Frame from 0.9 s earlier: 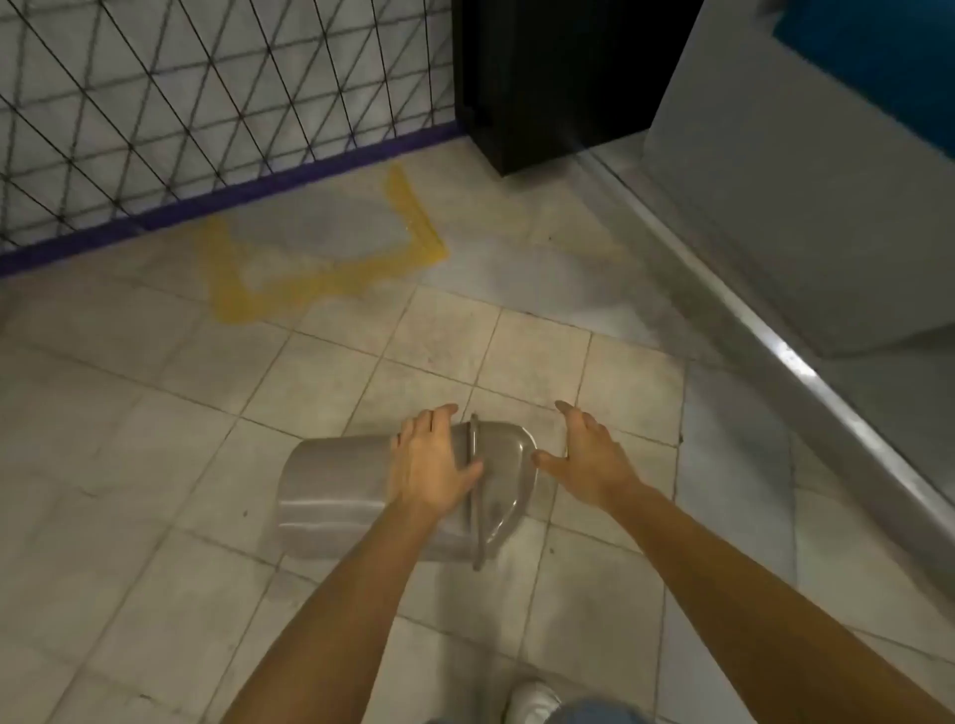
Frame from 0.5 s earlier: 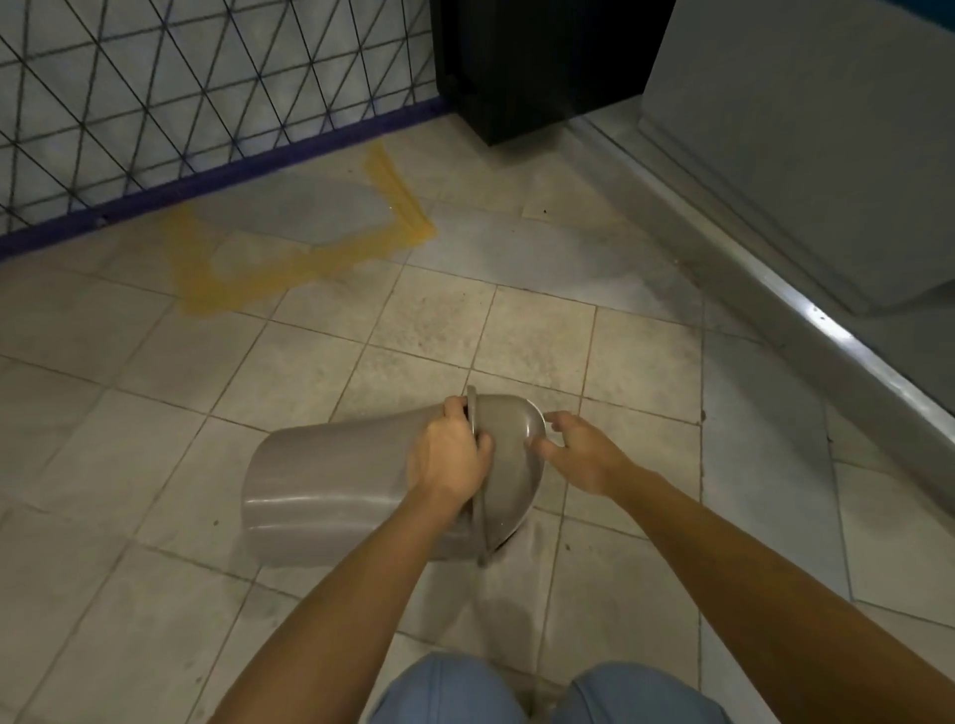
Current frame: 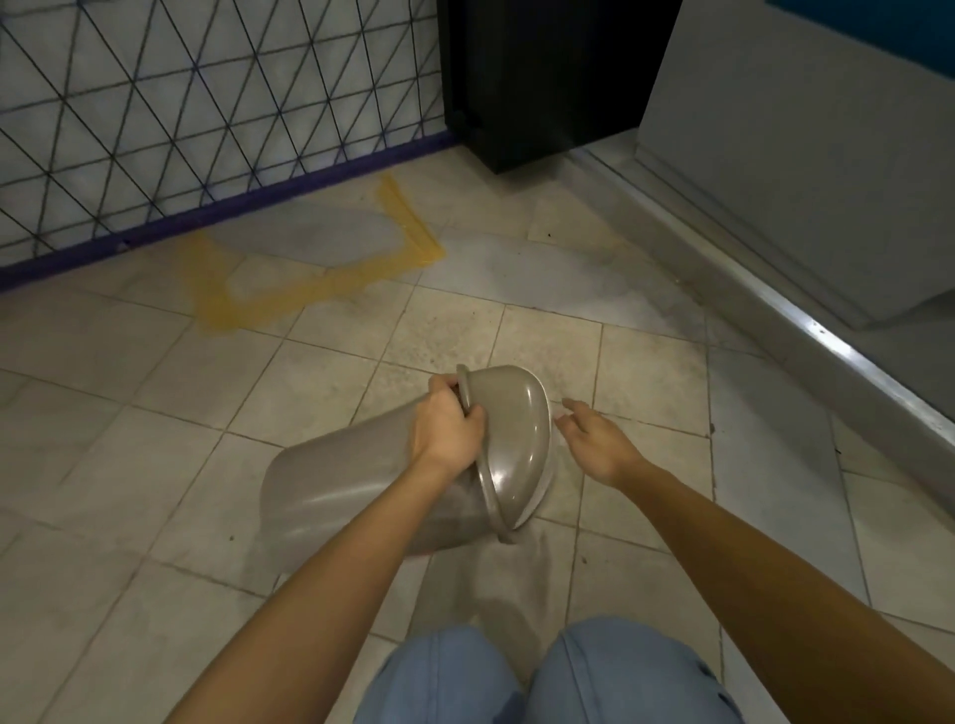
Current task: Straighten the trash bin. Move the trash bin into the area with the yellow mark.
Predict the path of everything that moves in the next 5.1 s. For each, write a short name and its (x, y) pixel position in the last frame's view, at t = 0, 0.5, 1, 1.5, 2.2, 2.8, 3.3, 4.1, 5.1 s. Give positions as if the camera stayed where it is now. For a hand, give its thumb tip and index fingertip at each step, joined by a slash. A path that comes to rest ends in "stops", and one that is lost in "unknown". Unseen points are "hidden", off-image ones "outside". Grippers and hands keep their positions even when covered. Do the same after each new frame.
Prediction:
beige trash bin with white swing lid: (410, 470) (420, 429) (417, 413) (404, 404) (399, 405) (382, 376) (362, 345) (332, 291) (300, 239)
left hand: (474, 400)/(457, 380) (404, 354)/(388, 335) (338, 351)/(336, 337) (297, 387)/(305, 362) (328, 455)/(294, 376) (364, 475)/(288, 351) (348, 427)/(280, 331) (312, 359)/(249, 293) (285, 289)/(213, 238)
right hand: (554, 410)/(560, 399) (525, 465)/(529, 443) (513, 420)/(523, 409) (475, 415)/(500, 377) (466, 466)/(477, 340) (448, 437)/(457, 311) (420, 397)/(430, 287) (383, 335)/(387, 243) (348, 281)/(358, 198)

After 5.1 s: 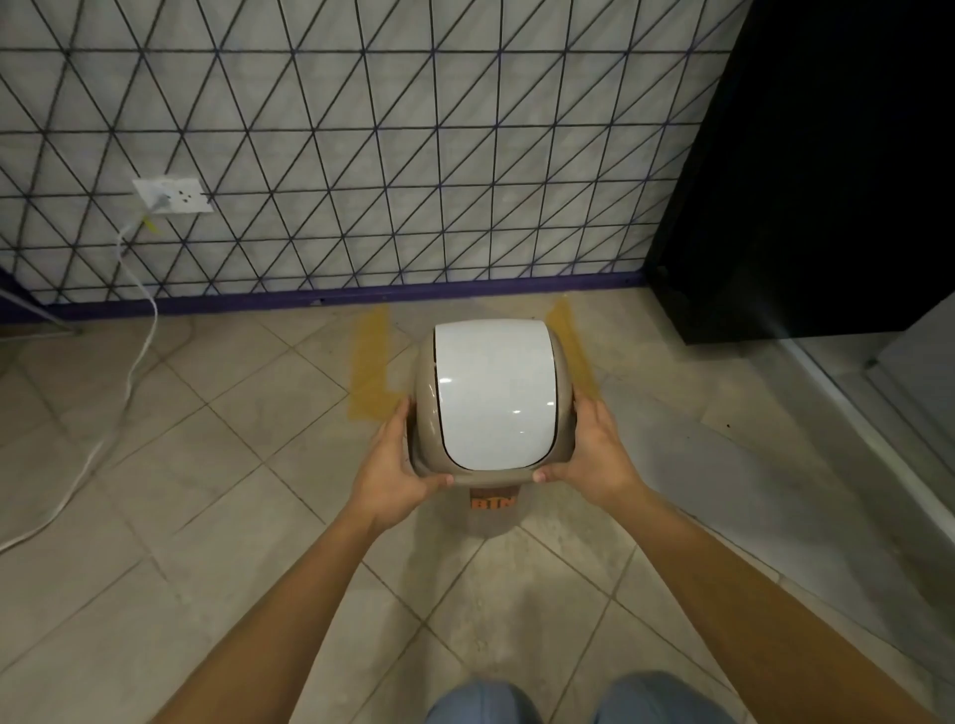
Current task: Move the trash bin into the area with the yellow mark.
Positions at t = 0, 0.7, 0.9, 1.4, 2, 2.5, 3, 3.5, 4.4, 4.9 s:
beige trash bin with white swing lid: (494, 418) (487, 360) (483, 348) (479, 322) (474, 289) (476, 266) (473, 246) (471, 235) stops
left hand: (464, 476)/(412, 391) (463, 412)/(419, 340) (460, 401)/(418, 332) (457, 373)/(420, 308) (453, 327)/(405, 278) (449, 297)/(413, 270) (451, 271)/(419, 253) (446, 259)/(417, 237) (449, 257)/(416, 235) (451, 256)/(420, 227)
right hand: (528, 482)/(564, 386) (514, 414)/(550, 326) (509, 398)/(544, 316) (508, 369)/(526, 297) (500, 327)/(530, 268) (498, 299)/(522, 262) (497, 274)/(521, 244) (494, 260)/(519, 232) stops

